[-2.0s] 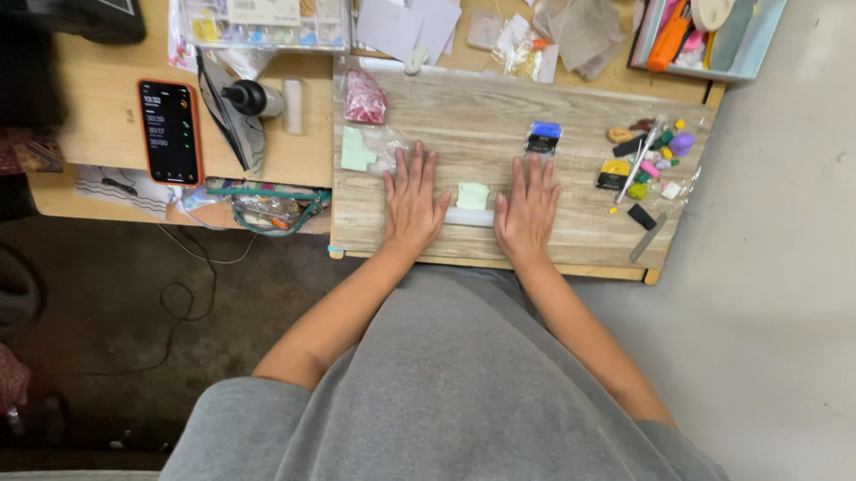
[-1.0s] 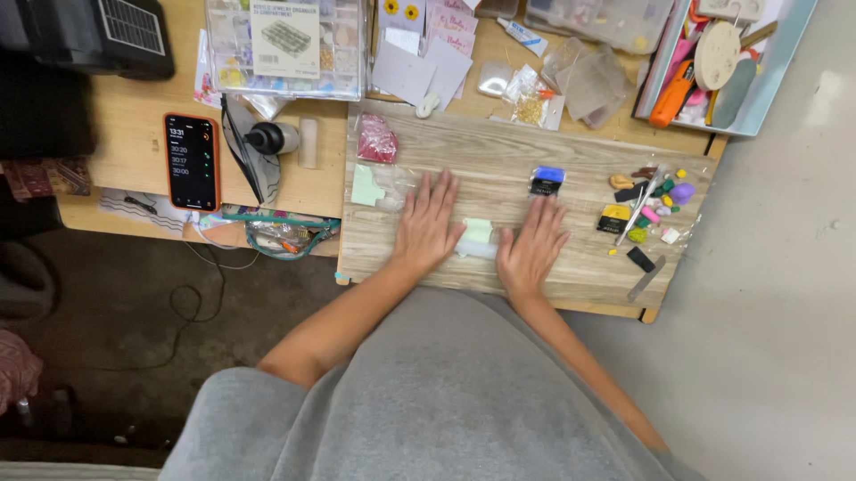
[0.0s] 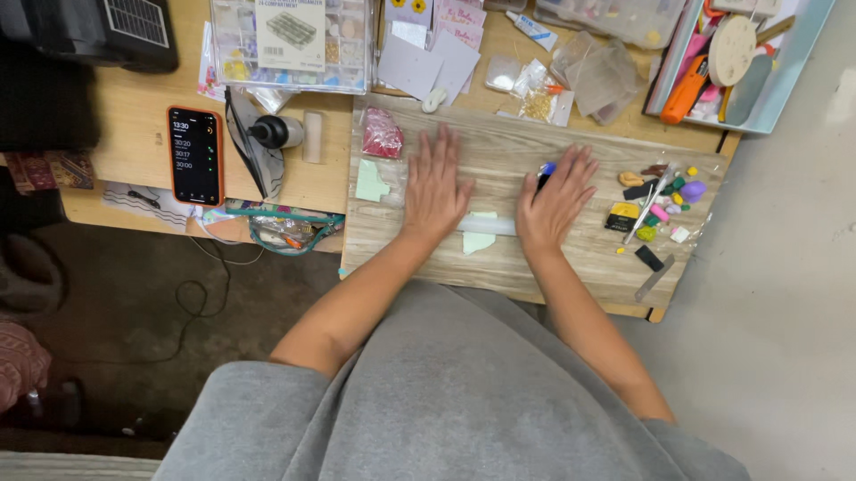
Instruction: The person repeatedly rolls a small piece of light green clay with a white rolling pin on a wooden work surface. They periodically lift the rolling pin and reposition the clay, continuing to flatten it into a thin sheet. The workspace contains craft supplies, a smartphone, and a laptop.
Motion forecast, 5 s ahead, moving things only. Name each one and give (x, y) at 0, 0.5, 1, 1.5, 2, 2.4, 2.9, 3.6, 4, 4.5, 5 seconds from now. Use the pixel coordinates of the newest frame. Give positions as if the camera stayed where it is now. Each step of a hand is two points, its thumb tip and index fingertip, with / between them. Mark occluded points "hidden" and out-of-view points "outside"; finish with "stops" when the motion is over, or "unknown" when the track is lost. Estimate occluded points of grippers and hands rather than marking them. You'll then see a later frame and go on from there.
white rolling pin: (486, 224) (487, 230) (485, 242) (486, 238) (491, 229) (492, 225) (492, 210) (491, 238) (489, 237) (494, 225) (496, 218)
left hand: (476, 190)/(460, 143) (478, 192)/(461, 147) (477, 213)/(465, 171) (478, 210)/(472, 168) (483, 199)/(473, 153) (486, 189)/(471, 141) (485, 167)/(475, 121) (480, 212)/(470, 170) (483, 214)/(478, 170) (490, 199)/(481, 154) (494, 195)/(485, 148)
right hand: (522, 184)/(565, 155) (526, 189)/(566, 161) (519, 213)/(550, 184) (517, 210)/(542, 178) (525, 195)/(561, 163) (526, 186)/(565, 156) (533, 167)/(580, 141) (519, 218)/(545, 188) (519, 228)/(545, 201) (528, 205)/(554, 175) (529, 196)/(558, 165)

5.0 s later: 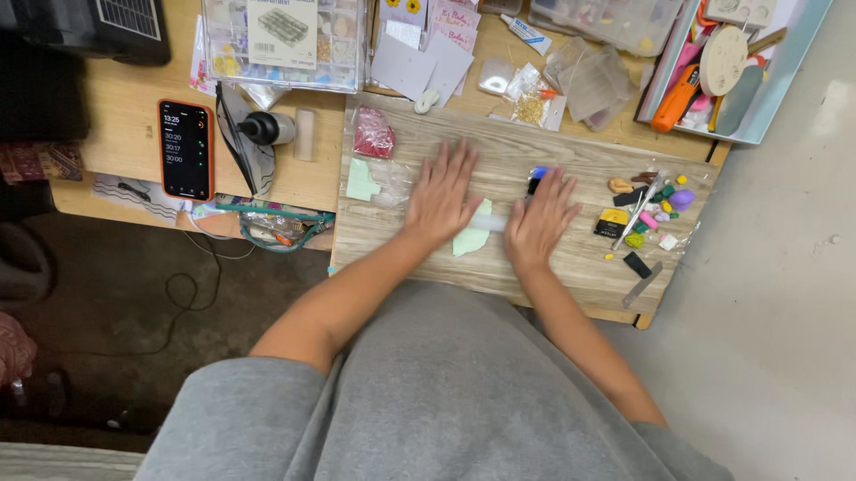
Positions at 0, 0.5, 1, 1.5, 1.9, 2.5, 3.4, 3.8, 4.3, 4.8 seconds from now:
white rolling pin: (486, 222) (483, 246) (530, 284) (546, 273) (542, 267) (549, 274) (558, 264) (509, 259) (496, 236) (502, 239)
light green clay piece: (472, 231) (480, 227) (477, 246) (479, 248) (480, 241) (484, 246) (490, 254) (491, 234) stops
left hand: (484, 198)/(477, 151) (472, 226)/(479, 192) (474, 238)/(471, 233) (468, 258)/(463, 254) (478, 269)/(471, 245) (481, 239)/(489, 234) (488, 264)/(490, 242) (476, 217)/(478, 182) (483, 194)/(482, 157) (495, 205)/(495, 162)
right hand: (519, 201)/(549, 171) (487, 258)/(502, 235) (544, 319)/(563, 306) (551, 307)/(571, 300) (548, 301)/(567, 297) (547, 307)/(565, 304) (556, 300)/(573, 297) (528, 281)/(546, 271) (532, 224)/(558, 191) (539, 215)/(568, 183)

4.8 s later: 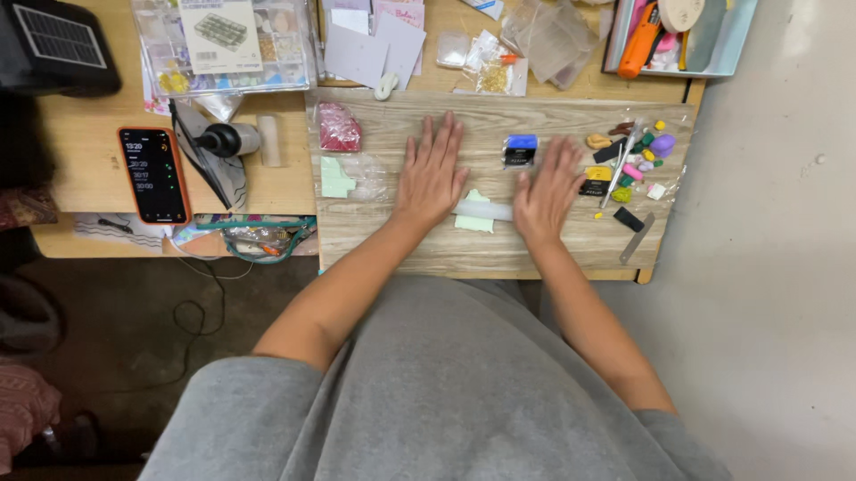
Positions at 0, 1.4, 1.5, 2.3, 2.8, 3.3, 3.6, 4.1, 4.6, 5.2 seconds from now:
white rolling pin: (483, 210) (478, 206) (480, 193) (478, 190) (483, 179) (478, 177) (480, 179) (472, 210) (524, 251) (561, 243)
light green clay piece: (475, 212) (475, 212) (475, 212) (475, 212) (475, 212) (475, 212) (475, 212) (476, 193) (479, 211) (481, 212)
left hand: (470, 177)/(462, 132) (472, 177)/(465, 132) (476, 152)/(463, 103) (475, 152)/(463, 101) (474, 139)/(464, 88) (466, 132)/(449, 84) (474, 137)/(459, 87) (468, 185)/(475, 157) (470, 214)/(467, 206) (466, 234)/(462, 225)
right hand: (516, 180)/(540, 142) (505, 181)/(537, 145) (511, 155)/(551, 115) (507, 150)/(539, 113) (524, 130)/(564, 95) (523, 137)/(561, 103) (507, 139)/(542, 100) (485, 223)/(494, 201) (540, 279)/(557, 264) (559, 274)/(577, 268)

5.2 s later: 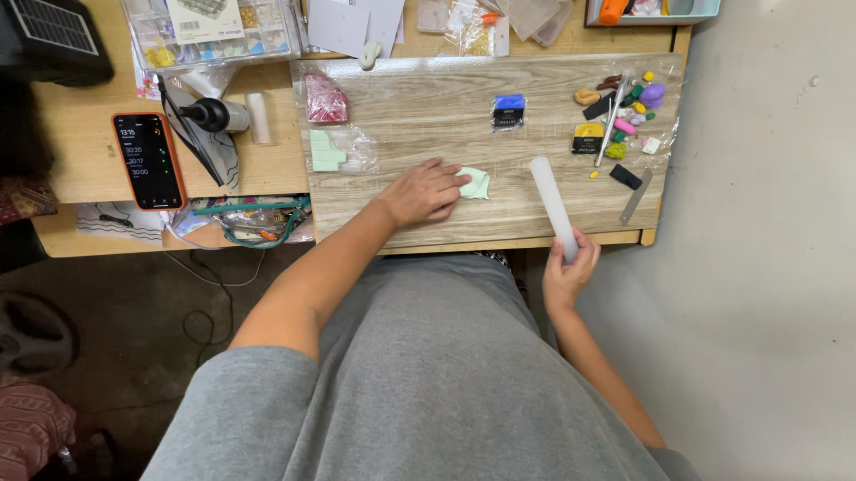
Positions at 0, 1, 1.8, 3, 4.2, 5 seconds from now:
white rolling pin: (555, 208) (547, 213) (551, 204) (461, 204) (468, 188) (472, 190)
left hand: (458, 206)/(454, 196) (462, 217)/(465, 191) (474, 188)/(485, 160) (445, 180)/(440, 146) (461, 145)/(447, 97) (458, 159)/(447, 114)
right hand: (555, 240)/(573, 232) (550, 245)/(566, 237) (552, 236)/(568, 228) (473, 211)/(480, 195) (499, 157)/(526, 122) (500, 160)/(526, 126)

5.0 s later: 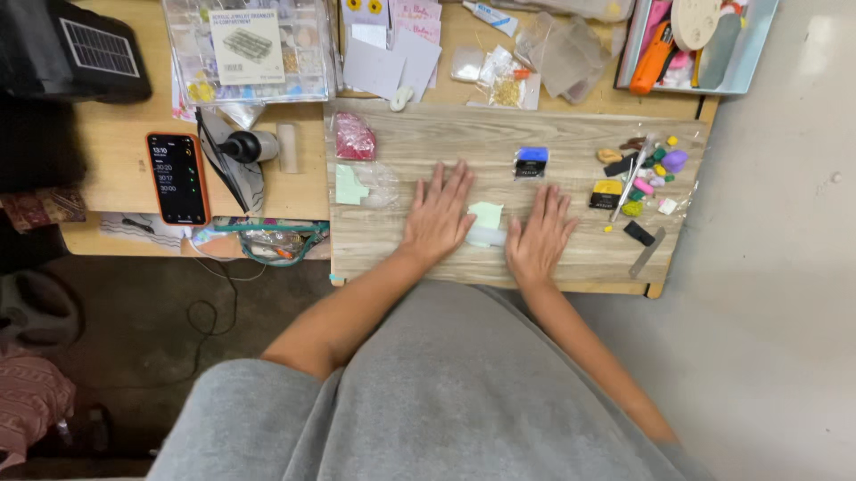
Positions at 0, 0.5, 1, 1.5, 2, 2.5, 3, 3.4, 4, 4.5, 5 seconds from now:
white rolling pin: (487, 237) (489, 214) (491, 210) (488, 222) (487, 228) (485, 229) (533, 268) (567, 246) (545, 238) (471, 252) (478, 219)
left hand: (476, 205)/(469, 161) (487, 178)/(479, 132) (486, 173)/(470, 127) (479, 180)/(466, 133) (479, 202)/(471, 159) (478, 208)/(478, 169) (484, 203)/(487, 186) (480, 241)/(480, 231) (480, 244)/(476, 238) (451, 236)/(445, 201) (460, 175)/(445, 136)
right hand: (517, 210)/(545, 179) (516, 179)/(551, 143) (530, 175)/(572, 147) (525, 186)/(561, 160) (519, 206)/(548, 177) (510, 223)/(536, 193) (538, 303)/(559, 290) (564, 284)/(583, 279) (548, 272)/(566, 267) (488, 262)/(495, 246) (514, 192)/(552, 162)

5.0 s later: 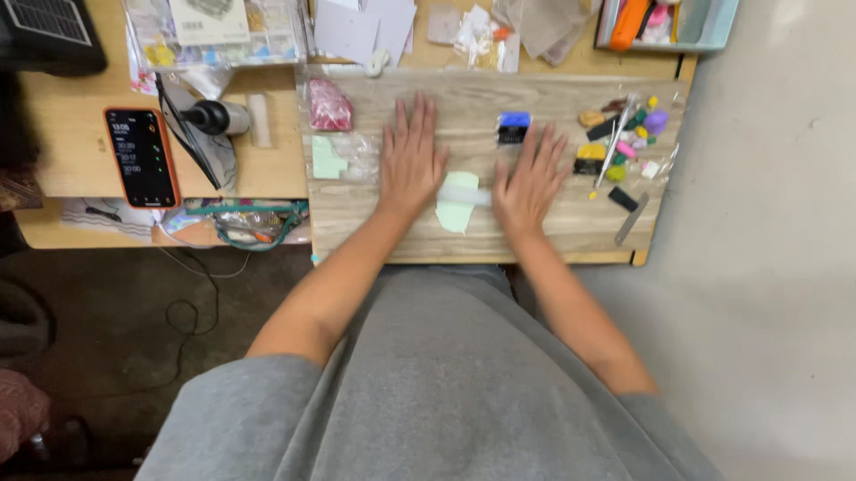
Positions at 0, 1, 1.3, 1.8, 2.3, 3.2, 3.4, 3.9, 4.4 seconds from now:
white rolling pin: (465, 195) (463, 204) (464, 198) (465, 184) (465, 164) (464, 166) (468, 184) stops
left hand: (446, 150)/(429, 110) (449, 173)/(447, 132) (452, 157)/(445, 114) (453, 139)/(438, 96) (456, 119)/(443, 75) (447, 122)/(438, 75) (448, 143)/(432, 97) (452, 151)/(431, 105) (444, 154)/(425, 111)
right hand: (501, 165)/(538, 133) (494, 178)/(516, 144) (497, 168)/(527, 133) (493, 144)/(529, 105) (496, 113)/(530, 80) (494, 120)/(531, 84) (502, 144)/(536, 114) (501, 154)/(537, 121) (502, 167)/(531, 133)

